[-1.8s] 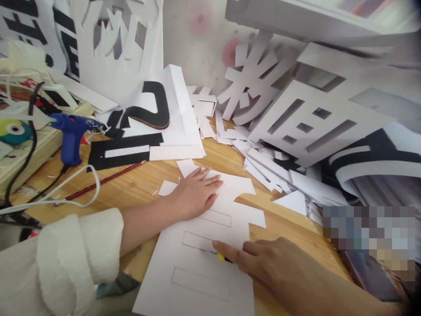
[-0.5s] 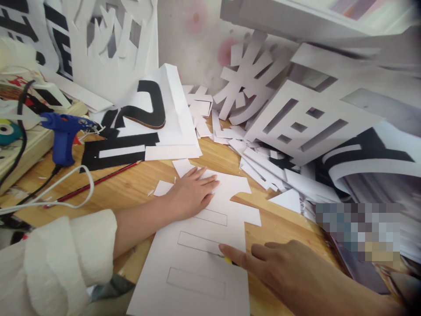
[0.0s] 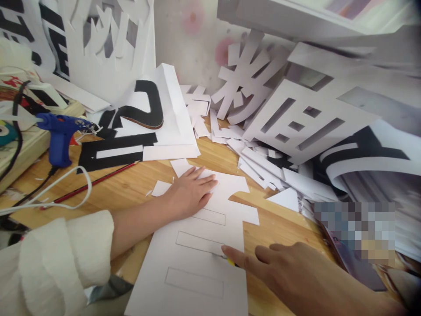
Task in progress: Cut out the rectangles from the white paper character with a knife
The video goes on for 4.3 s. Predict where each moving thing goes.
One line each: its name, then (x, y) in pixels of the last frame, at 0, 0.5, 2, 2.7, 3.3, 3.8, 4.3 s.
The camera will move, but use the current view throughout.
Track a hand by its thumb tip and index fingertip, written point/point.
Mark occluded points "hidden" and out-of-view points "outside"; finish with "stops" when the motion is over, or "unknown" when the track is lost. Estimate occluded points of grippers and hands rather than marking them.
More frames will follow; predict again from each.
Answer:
yellow and black utility knife: (237, 264) (242, 266) (263, 263) (206, 254) (198, 251) (195, 251) (193, 249)
right hand: (279, 286)/(226, 250) (283, 286)/(230, 252) (284, 263)/(243, 246) (234, 264)/(195, 240) (226, 272)/(187, 233) (223, 274)/(185, 233) (213, 277)/(184, 232)

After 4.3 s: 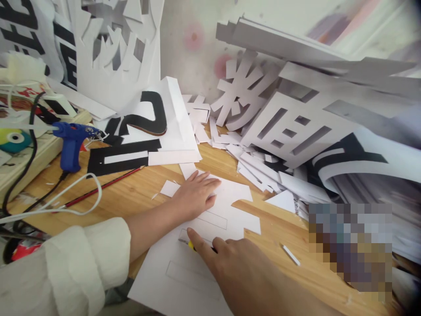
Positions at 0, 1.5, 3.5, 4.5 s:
yellow and black utility knife: (199, 248) (238, 268) (273, 210) (272, 202)
white paper character with three outlined rectangles: (201, 238) hidden (210, 221) (211, 216)
right hand: (219, 275)/(189, 232) (278, 282)/(226, 252) (264, 207)/(261, 197) (261, 186)/(259, 186)

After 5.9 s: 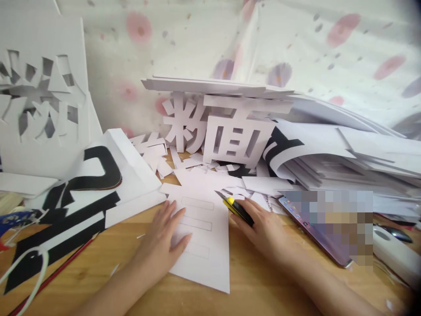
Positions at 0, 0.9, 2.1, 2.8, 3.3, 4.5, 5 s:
yellow and black utility knife: (240, 212) (220, 256) (219, 259) (217, 257) (212, 256) (223, 257) (228, 258)
white paper character with three outlined rectangles: (195, 226) (207, 236) stops
left hand: (185, 232)/(185, 211) (189, 225)/(191, 208) stops
right hand: (235, 216)/(231, 207) (218, 264)/(224, 265) (219, 263)/(220, 266) (219, 259)/(222, 263) (237, 265)/(221, 266) (229, 260)/(229, 263) unknown

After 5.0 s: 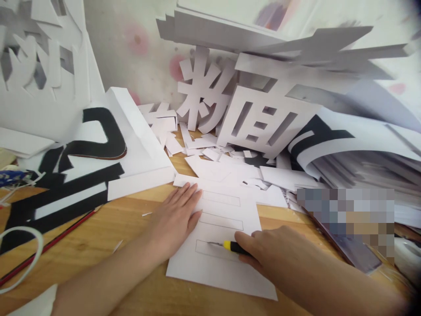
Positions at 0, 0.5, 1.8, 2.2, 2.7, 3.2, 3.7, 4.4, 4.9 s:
yellow and black utility knife: (239, 248) (244, 249) hidden (282, 250) (230, 258) (231, 257) (229, 258) (230, 257) (235, 260)

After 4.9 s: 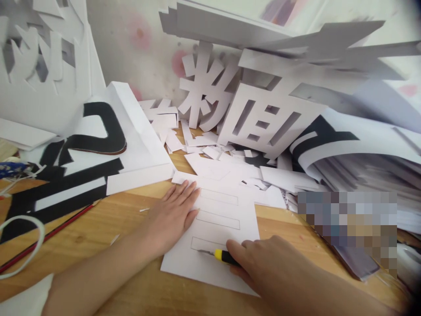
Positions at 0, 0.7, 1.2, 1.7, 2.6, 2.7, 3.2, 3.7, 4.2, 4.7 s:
yellow and black utility knife: (230, 258) (237, 261) (242, 262) (248, 265) (257, 268) (258, 268) (265, 269) (270, 270) (272, 271) (256, 258)
right hand: (247, 263)/(238, 269) (253, 265)/(245, 269) (261, 271)/(247, 269) (287, 281)/(259, 276) (302, 286)/(269, 278) (303, 287)/(268, 277) (304, 282)/(279, 280) (312, 283)/(285, 284) (307, 281)/(285, 284) (260, 263)/(264, 271)

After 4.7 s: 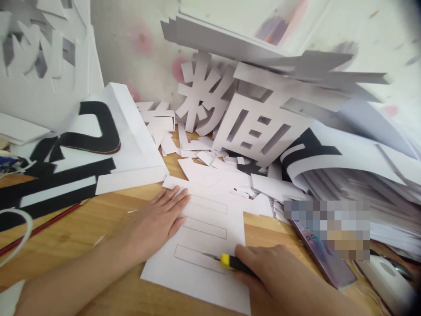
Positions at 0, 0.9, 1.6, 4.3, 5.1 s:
yellow and black utility knife: (239, 264) (207, 252) (192, 247) hidden hidden
white paper character with three outlined rectangles: (203, 231) (200, 231) (194, 227) (197, 230) (197, 230)
left hand: (188, 217)/(190, 197) (186, 217)/(190, 199) (182, 202)/(192, 194) (186, 206)/(193, 195) (185, 207)/(193, 194)
right hand: (242, 269)/(245, 278) (210, 254)/(212, 262) (205, 253)/(199, 265) unknown

